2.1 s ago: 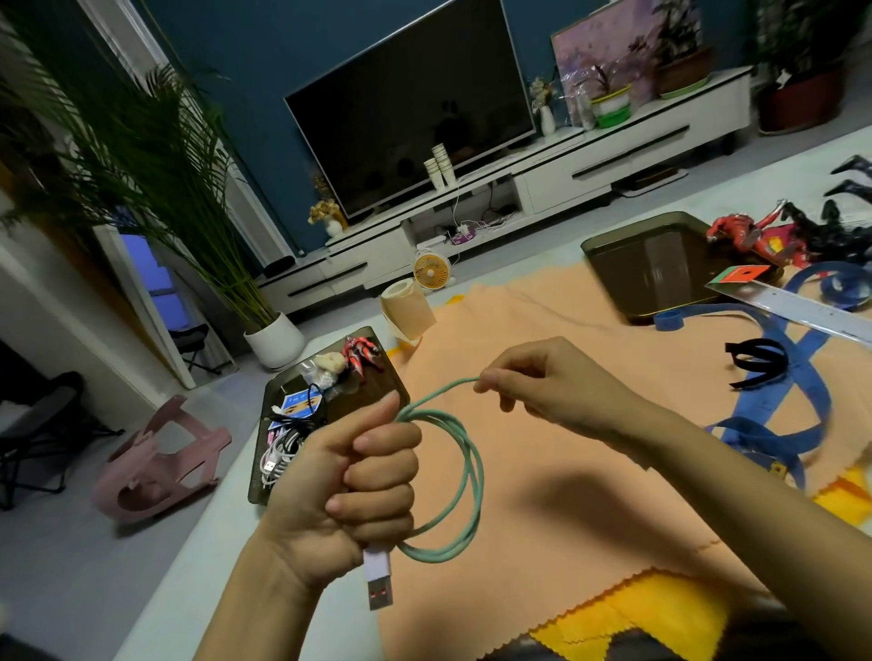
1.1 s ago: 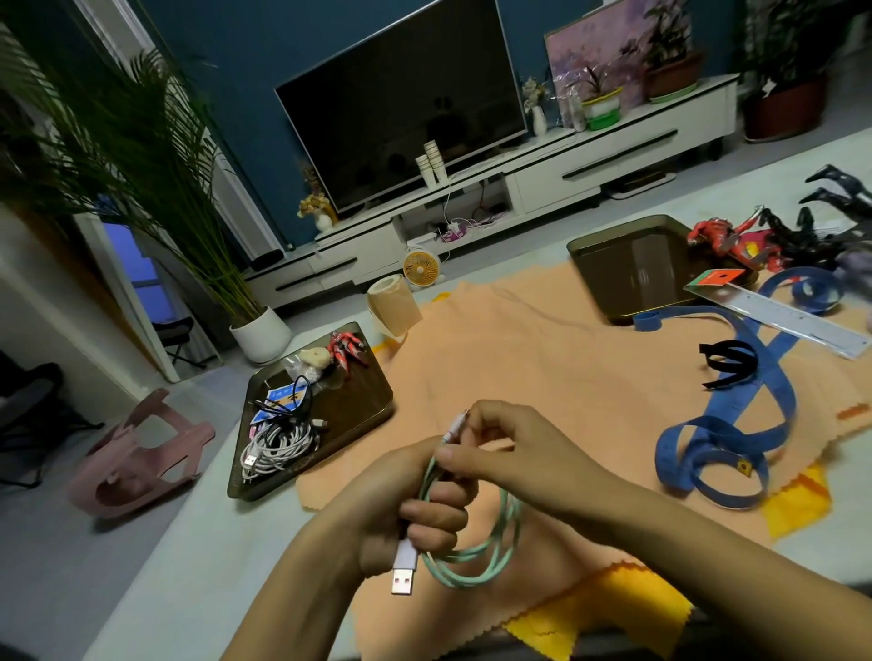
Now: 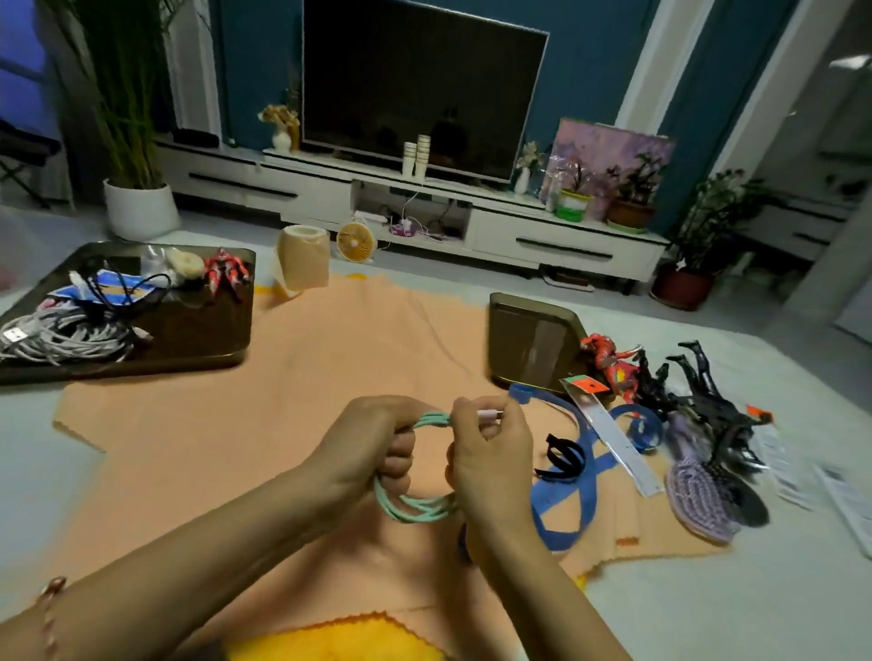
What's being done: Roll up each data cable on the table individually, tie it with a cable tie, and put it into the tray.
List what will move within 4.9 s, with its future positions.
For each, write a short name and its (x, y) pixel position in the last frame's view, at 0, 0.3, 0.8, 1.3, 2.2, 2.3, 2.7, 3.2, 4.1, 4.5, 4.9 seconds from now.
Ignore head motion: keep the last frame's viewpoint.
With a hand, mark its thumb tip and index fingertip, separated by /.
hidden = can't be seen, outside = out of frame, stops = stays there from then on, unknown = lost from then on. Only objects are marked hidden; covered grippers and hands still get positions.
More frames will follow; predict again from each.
mint green data cable: (420, 469) (486, 499) (450, 476) (412, 440) (367, 398) (360, 395) (382, 413) (362, 411) (384, 448) (366, 426) (322, 392)
black cable tie: (561, 459) (558, 457) (553, 455) (452, 421) (436, 397) (431, 395) (387, 430) (382, 461) (382, 516) (369, 442) (363, 411)
left hand: (426, 407)/(448, 428) (475, 415)/(492, 459) (431, 422)/(439, 454) (406, 397)/(422, 426) (384, 398)/(355, 394) (376, 393)/(347, 391) (394, 408)/(363, 406) (383, 390)/(349, 403) (377, 380)/(386, 440) (347, 359)/(343, 410) (301, 333)/(302, 375)
right hand: (459, 396)/(462, 411) (509, 400)/(511, 415) (550, 443)/(560, 456) (457, 418)/(445, 436) (510, 374)/(519, 384) (505, 379)/(505, 386) (437, 443)/(418, 395) (403, 404)/(383, 415) (373, 397)/(368, 458) (389, 430)/(363, 459) (403, 486)/(377, 477)

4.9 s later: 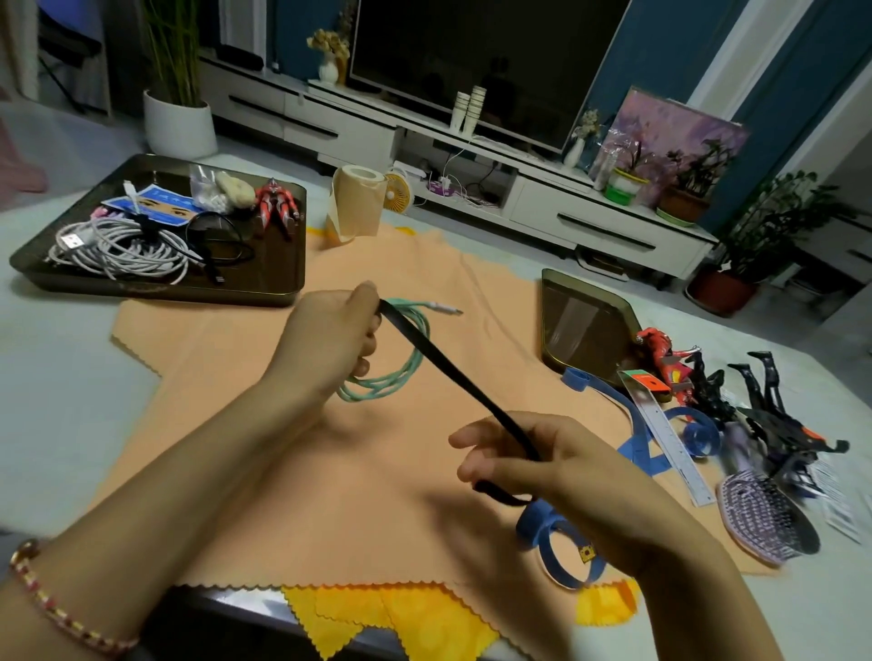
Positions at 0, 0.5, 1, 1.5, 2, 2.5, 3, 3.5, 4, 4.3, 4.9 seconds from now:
mint green data cable: (388, 349) (462, 411) (463, 408) (498, 458) (481, 455) (480, 472) (450, 517) (439, 498) (456, 498) (471, 495) (474, 488)
black cable tie: (463, 382) (444, 439) (456, 429) (461, 490) (483, 428) (511, 393) (501, 419) (485, 467) (487, 483) (476, 485) (464, 476)
left hand: (372, 282)/(374, 328) (452, 334)/(451, 404) (456, 333)/(438, 398) (498, 389)/(485, 453) (491, 381)/(483, 437) (495, 388)/(487, 451) (449, 410)/(460, 471) (486, 392)/(466, 441) (493, 399)/(481, 445) (491, 391)/(493, 448) (486, 387)/(488, 446)
right hand: (472, 463)/(448, 450) (464, 385)/(452, 404) (465, 412)/(463, 411) (458, 446)/(472, 413) (464, 427)/(445, 423) (484, 413)/(482, 380) (476, 403)/(473, 415) (461, 454)/(459, 439) (487, 451)/(495, 440) (470, 434)/(487, 421) (487, 400)/(460, 426)

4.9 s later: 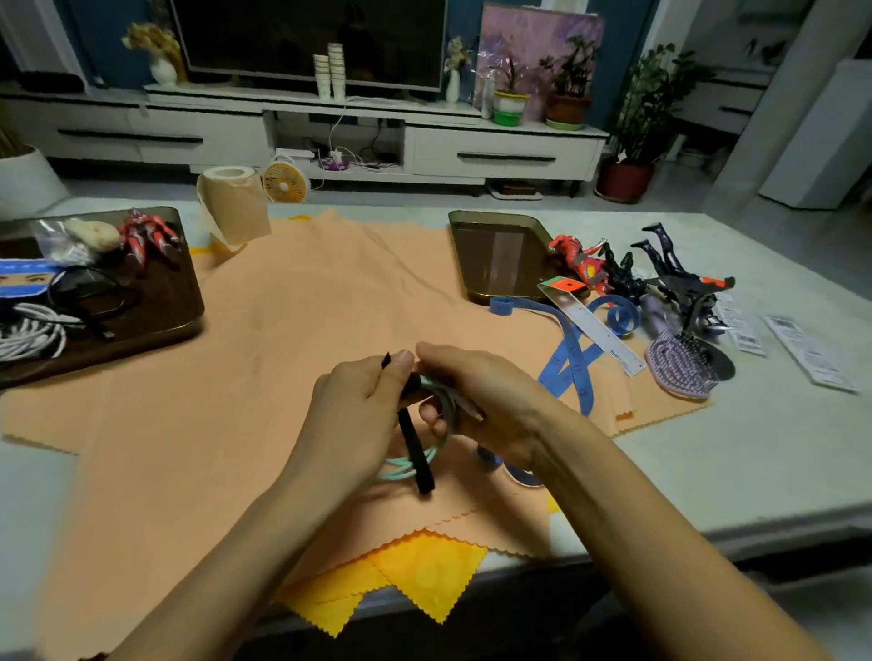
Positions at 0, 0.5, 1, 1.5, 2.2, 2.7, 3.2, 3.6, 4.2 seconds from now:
mint green data cable: (422, 436) (470, 439) (449, 462) (399, 446) (408, 457) (404, 443) (408, 456) (374, 441) (411, 468)
black cable tie: (410, 429) (438, 417) (431, 385) (401, 405) (410, 372) (400, 355) (419, 376) (394, 374) (428, 399)
left hand: (402, 342)/(420, 395) (419, 350)/(450, 384) (406, 355)/(429, 405) (384, 340)/(417, 382) (404, 354)/(430, 390) (387, 348)/(348, 275) (395, 379)/(363, 312) (361, 359)/(374, 335) (403, 361)/(414, 328)
right hand: (411, 354)/(394, 386) (424, 373)/(420, 334) (429, 366)/(435, 317) (404, 370)/(384, 392) (416, 383)/(397, 385) (394, 361)/(392, 360) (416, 344)/(408, 364) (392, 388)/(371, 380) (413, 414)/(414, 384)

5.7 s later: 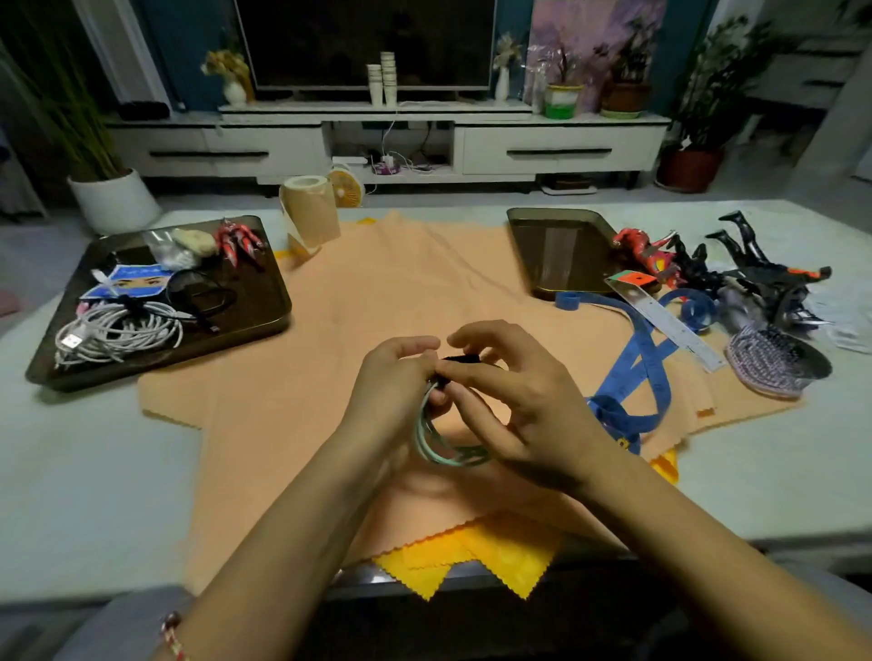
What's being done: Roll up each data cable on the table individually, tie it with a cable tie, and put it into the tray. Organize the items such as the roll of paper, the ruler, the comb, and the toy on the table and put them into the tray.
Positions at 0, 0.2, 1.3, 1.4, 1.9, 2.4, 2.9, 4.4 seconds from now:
mint green data cable: (450, 425) (441, 418) (141, 362) (128, 329) (176, 293) (183, 288) stops
black cable tie: (458, 364) (438, 368) (173, 316) (173, 288) (186, 286) (196, 284) stops
beige paper roll: (311, 211) (311, 211) (311, 211) (311, 211) (311, 211) (311, 211) (310, 213) (382, 242)
left hand: (434, 356)/(451, 342) (440, 353)/(456, 347) (105, 314)/(108, 306) (72, 301)/(89, 297) (74, 306)/(77, 294) (180, 310)/(192, 301) (211, 295)/(219, 284) (310, 274)/(320, 264)
right hand: (452, 376)/(434, 361) (445, 355)/(419, 343) (157, 314)/(122, 298) (165, 282)/(131, 265) (189, 272)/(225, 279) (287, 271)/(286, 266) (301, 217)/(292, 186) (437, 315)/(377, 285)

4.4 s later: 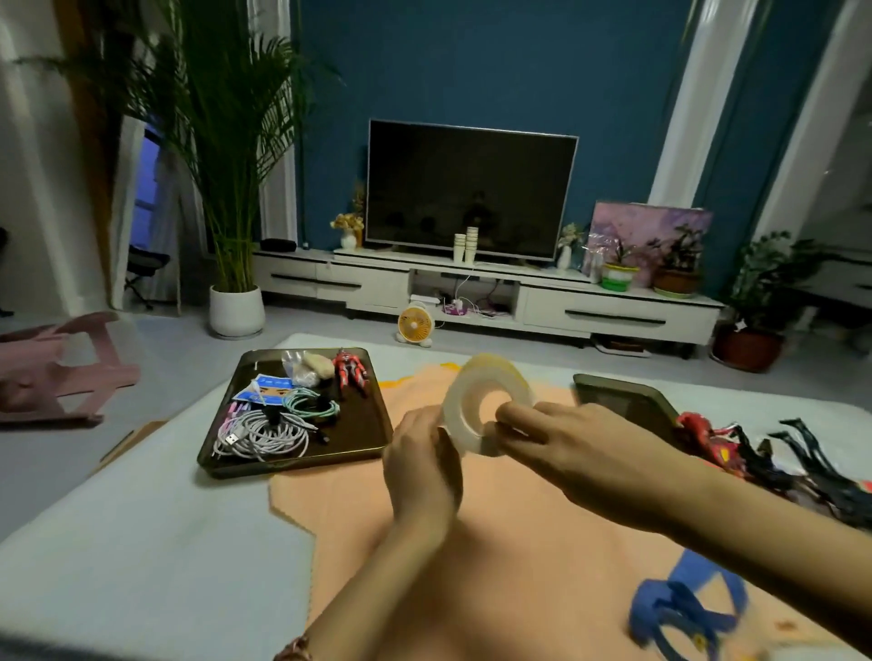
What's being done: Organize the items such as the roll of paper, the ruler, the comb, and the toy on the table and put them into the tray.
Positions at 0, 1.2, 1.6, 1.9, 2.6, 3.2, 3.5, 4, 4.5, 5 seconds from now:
beige paper roll: (486, 403) (504, 553) (517, 553) (507, 525) (500, 484) (496, 479) (474, 503) (457, 505) (394, 495) (327, 435)
left hand: (441, 426)/(448, 419) (373, 447)/(396, 431) (401, 503)/(403, 505) (541, 605)/(528, 643) (449, 426)/(484, 462) (456, 434)/(465, 455) (438, 456)/(442, 477) (427, 467)/(434, 477) (361, 454)/(378, 476) (297, 416)/(331, 415)
right hand: (545, 481)/(505, 452) (546, 584)/(503, 554) (496, 558)/(546, 582) (523, 507)/(510, 543) (554, 442)/(523, 487) (518, 473)/(518, 475) (507, 472)/(504, 497) (470, 479)/(480, 493) (392, 451)/(419, 426) (328, 394)/(334, 379)

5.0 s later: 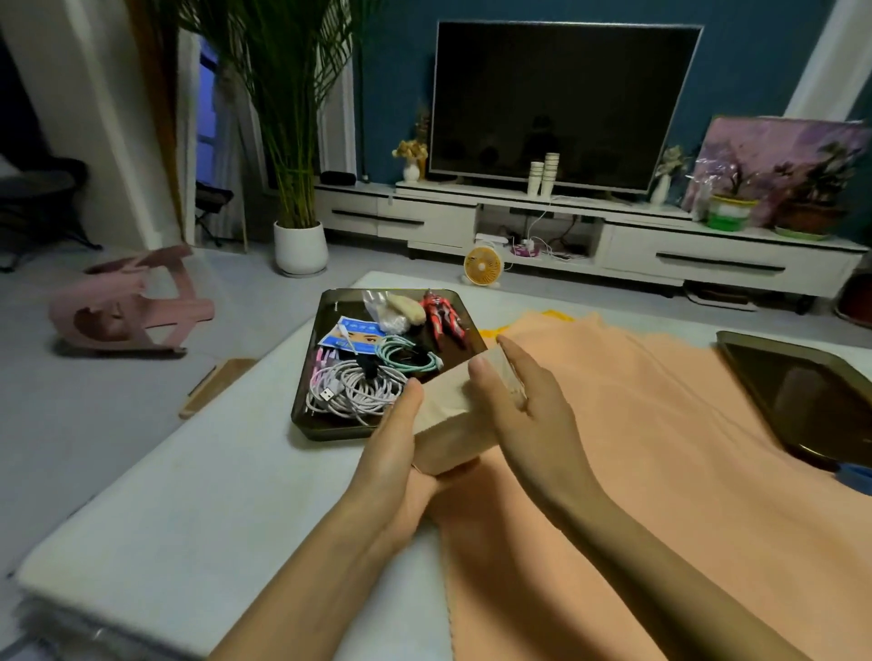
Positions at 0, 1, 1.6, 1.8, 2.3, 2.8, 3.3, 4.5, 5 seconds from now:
beige paper roll: (463, 409) (456, 334) (463, 330) stops
ruler in orange-labeled sleeve: hidden hidden hidden outside outside (493, 381) (438, 405) (437, 418) (437, 418)
left hand: (420, 379)/(459, 379) (450, 369)/(463, 373) (596, 461)/(606, 464) (634, 515)/(622, 496) (613, 496)/(628, 487) (433, 425)/(438, 397) (384, 404)/(377, 388) (497, 453)/(502, 424) (307, 405)/(286, 405)
right hand: (471, 355)/(473, 333) (432, 307)/(456, 287) outside outside outside (524, 374)/(507, 365) (475, 392)/(443, 389) outside (506, 388)/(511, 400)

